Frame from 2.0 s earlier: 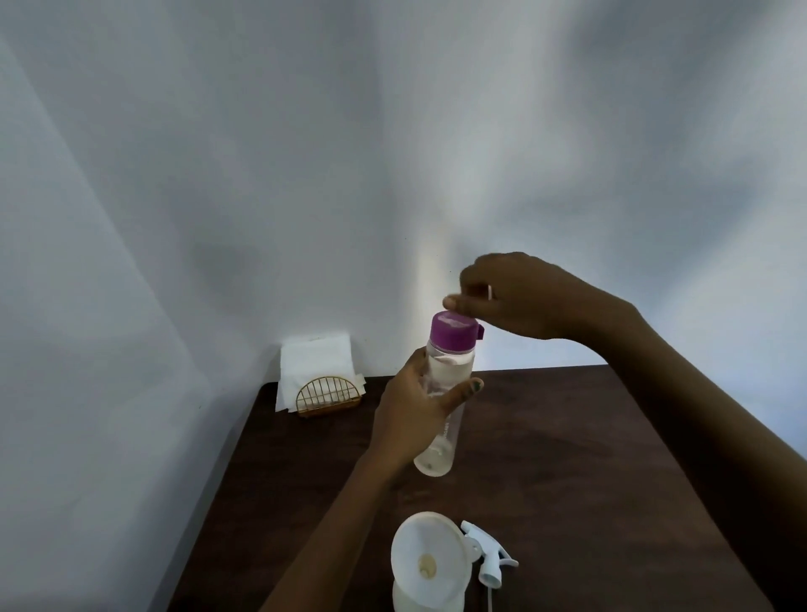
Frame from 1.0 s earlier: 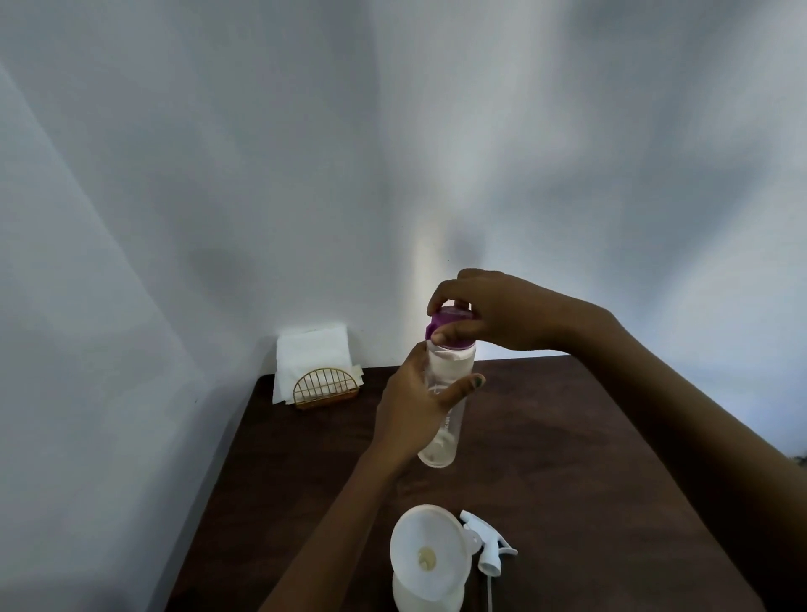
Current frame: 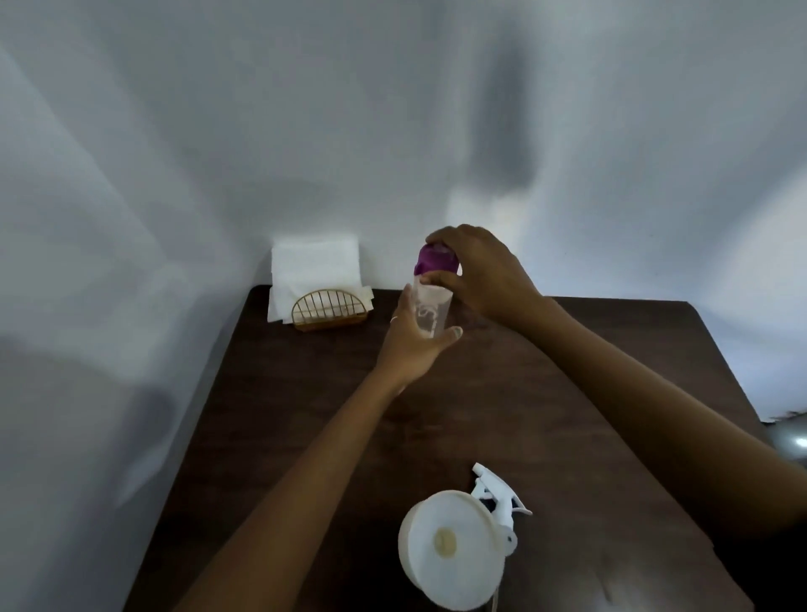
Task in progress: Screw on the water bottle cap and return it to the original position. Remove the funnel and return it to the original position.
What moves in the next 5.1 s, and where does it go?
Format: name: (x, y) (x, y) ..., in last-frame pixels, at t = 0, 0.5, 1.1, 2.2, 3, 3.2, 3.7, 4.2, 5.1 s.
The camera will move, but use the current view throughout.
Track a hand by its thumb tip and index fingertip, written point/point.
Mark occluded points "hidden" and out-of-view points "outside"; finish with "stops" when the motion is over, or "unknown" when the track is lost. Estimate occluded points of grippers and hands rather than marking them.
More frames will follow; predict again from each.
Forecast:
clear water bottle: (430, 312) (413, 281) stops
purple bottle cap: (436, 260) (415, 238) (408, 236) stops
white plastic funnel: (455, 549) (455, 549) (455, 549) (455, 550) (452, 549) (451, 554) (459, 543) (467, 530) (465, 366)
translucent spray bottle: (407, 543) (407, 543) (407, 543) (434, 571) (441, 569) (441, 571) (439, 562) (439, 555) (437, 543)
left hand: (464, 325)/(412, 279) (437, 305)/(390, 273) (429, 320)/(384, 289) (412, 544)/(407, 514) (418, 544)/(404, 512) (417, 545)/(404, 510) (416, 542)/(407, 508) (411, 528)/(415, 505) (461, 357)/(445, 359)
right hand: (422, 276)/(428, 238) (405, 254)/(412, 227) (406, 251)/(409, 209) (478, 528)/(457, 491) (484, 551)/(464, 527) (484, 557)/(464, 532) (492, 549)/(472, 526) (506, 532)/(479, 513) (483, 391)/(482, 342)

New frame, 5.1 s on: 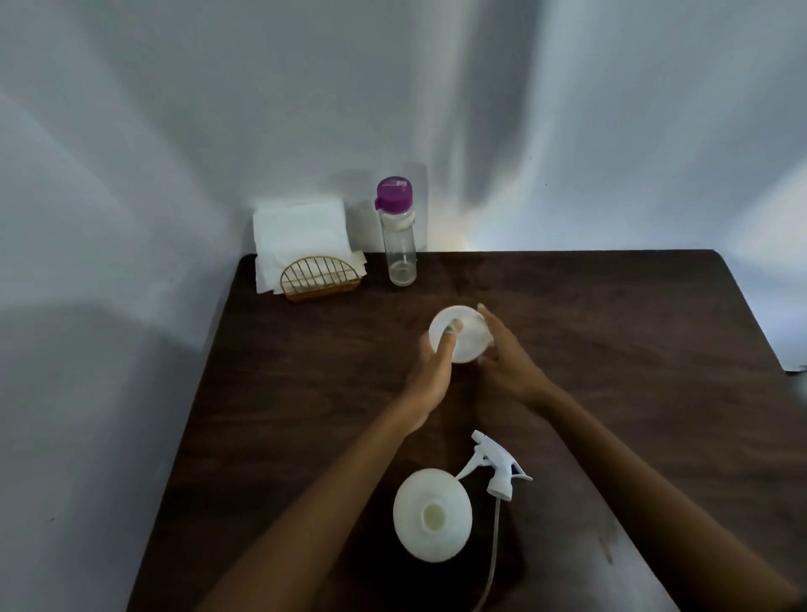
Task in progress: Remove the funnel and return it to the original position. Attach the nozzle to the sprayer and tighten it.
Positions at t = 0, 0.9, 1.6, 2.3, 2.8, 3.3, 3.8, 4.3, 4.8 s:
white plastic funnel: (460, 333) (462, 268) stops
white trigger nozzle with tube: (496, 461) (496, 461) (496, 461) (505, 458) (610, 398) (710, 386) (710, 405) (511, 460) (448, 484)
translucent spray bottle: (432, 515) (432, 515) (432, 515) (432, 515) (432, 515) (448, 525) (441, 516) stops
left hand: (454, 326)/(440, 327) (448, 280)/(423, 272) (389, 523)/(390, 550) outside outside (446, 539)/(465, 542) (450, 536)/(451, 518) (454, 543)/(438, 502) (437, 529)/(427, 490)
right hand: (480, 359)/(479, 307) (492, 304)/(508, 264) (506, 464)/(536, 461) (500, 477)/(514, 474) (617, 415)/(593, 412) (684, 388)/(669, 390) (658, 397)/(666, 411) (471, 506)/(493, 490) (429, 536)/(435, 504)

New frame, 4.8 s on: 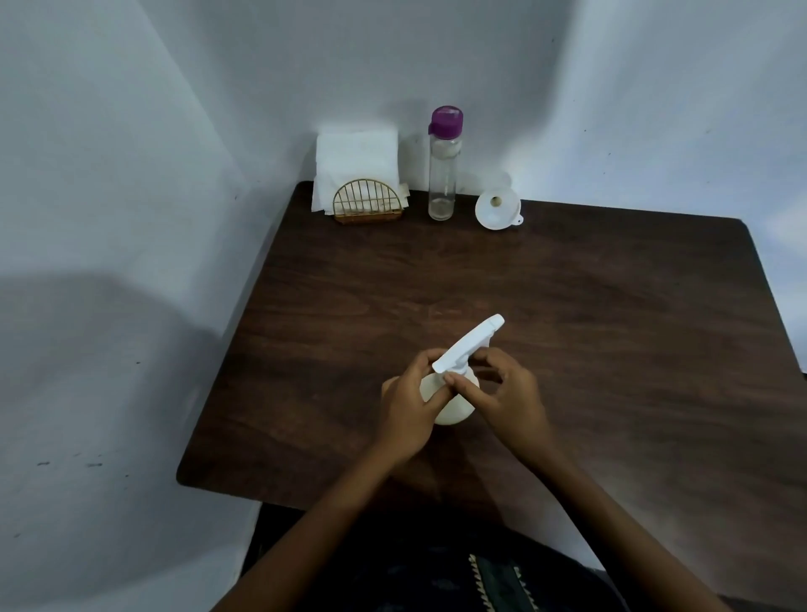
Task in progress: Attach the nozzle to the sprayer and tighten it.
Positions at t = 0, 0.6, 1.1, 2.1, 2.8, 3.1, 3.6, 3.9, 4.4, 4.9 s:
white trigger nozzle with tube: (468, 346) (464, 354) (462, 351) (464, 360) stops
left hand: (455, 375)/(449, 352) (463, 379)/(454, 355) (452, 383)/(452, 361) (461, 398)/(452, 366) (451, 388)/(452, 361) (454, 384)/(460, 367) (457, 382)/(460, 364) (458, 385)/(456, 366) (460, 385)/(454, 369) (454, 388)/(446, 371)
right hand: (449, 375)/(456, 356) (446, 382)/(457, 370) (443, 378)/(459, 352) (434, 385)/(456, 377) (442, 384)/(464, 379) (437, 392)/(455, 366) (440, 391)/(453, 361) (442, 390)/(459, 374) (440, 387)/(458, 371) (436, 397)/(494, 371)

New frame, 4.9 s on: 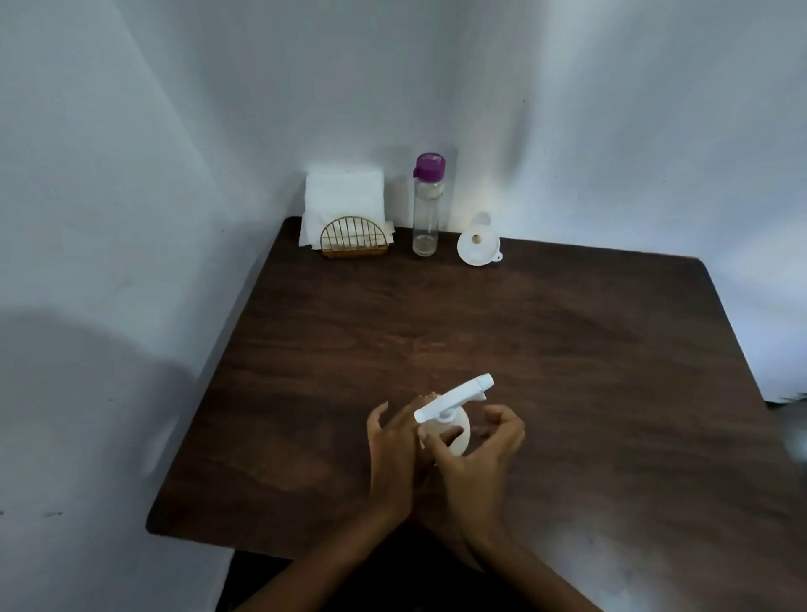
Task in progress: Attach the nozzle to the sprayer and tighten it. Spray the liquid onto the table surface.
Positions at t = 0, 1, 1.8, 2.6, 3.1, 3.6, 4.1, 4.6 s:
white trigger nozzle with tube: (454, 399) (525, 360) (481, 379) (562, 425) (572, 347) (589, 244) (580, 215) (578, 215)
translucent spray bottle: (449, 434) (503, 470) (507, 498) (565, 553) (544, 445) (558, 302) (555, 256) (558, 256)
left hand: (440, 422)/(432, 405) (510, 515)/(485, 422) (522, 523)/(502, 470) (579, 580)/(567, 525) (566, 480)/(531, 403) (575, 328)/(535, 280) (572, 286)/(536, 244) (549, 288)/(535, 263)
right hand: (423, 433)/(480, 405) (534, 349)/(499, 343) (476, 359)/(454, 389) (559, 406)/(532, 418) (543, 378)/(551, 373) (570, 260)/(587, 254) (569, 222)/(578, 219) (573, 264)/(584, 254)

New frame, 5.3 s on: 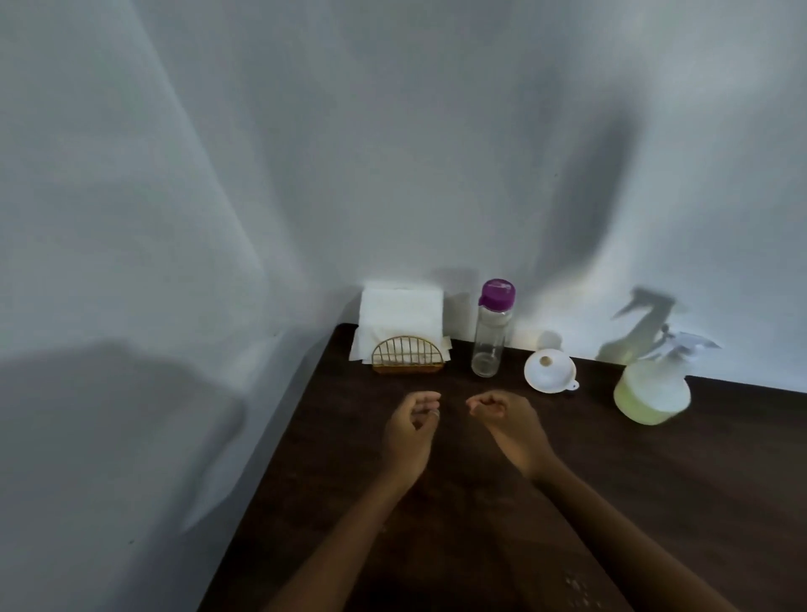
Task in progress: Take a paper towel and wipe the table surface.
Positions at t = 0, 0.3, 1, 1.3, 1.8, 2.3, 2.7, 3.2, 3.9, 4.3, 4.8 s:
white paper towel: hidden hidden (400, 325) (399, 324) (399, 324) (394, 323) (404, 296) (486, 420) outside outside outside
left hand: (436, 412)/(439, 394) (376, 353)/(376, 341) (362, 321)/(361, 317) (362, 317)/(362, 314) (360, 318)/(358, 316) (369, 319)/(371, 310) (362, 317)/(375, 308) (450, 403)/(484, 403) outside/(528, 589) (481, 578)/(508, 572) outside/(508, 596)
right hand: (472, 406)/(465, 403) (438, 358)/(433, 355) (436, 316)/(445, 306) (433, 315)/(436, 311) (420, 330)/(436, 310) (409, 302)/(407, 303) (419, 274)/(419, 275) (522, 429)/(516, 427) outside/(548, 584) outside outside

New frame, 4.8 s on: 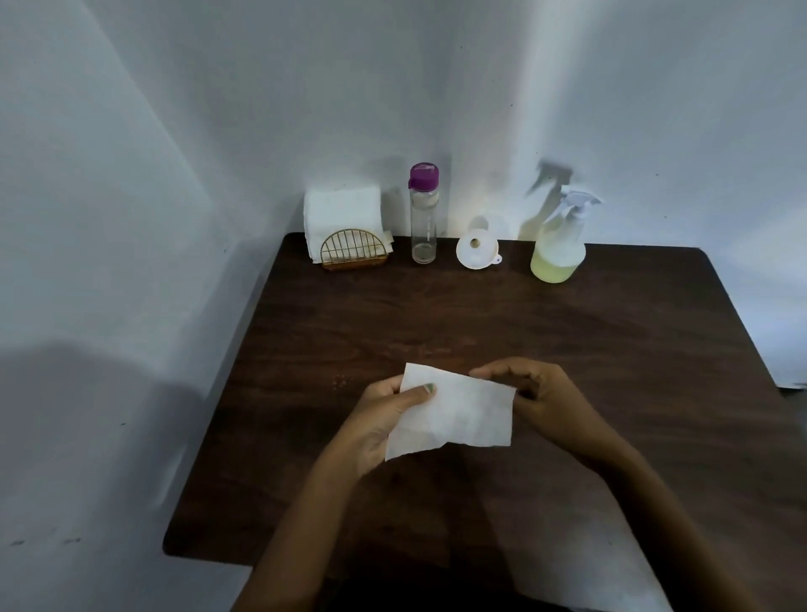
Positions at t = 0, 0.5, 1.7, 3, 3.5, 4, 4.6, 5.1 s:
white paper towel: (451, 410) (456, 427) (451, 399) (488, 314) (349, 333) (387, 307) (321, 425) (432, 311)
left hand: (434, 389)/(434, 382) (453, 379)/(458, 378) (424, 380)/(442, 377) (279, 414)/(268, 407) (282, 420)/(267, 406) stops
right hand: (494, 395)/(472, 376) (454, 412)/(445, 399) (474, 383)/(465, 383) (501, 306)/(502, 297) (339, 363)/(331, 332) (392, 333)/(378, 313) (347, 451)/(320, 431) (423, 339)/(424, 318)

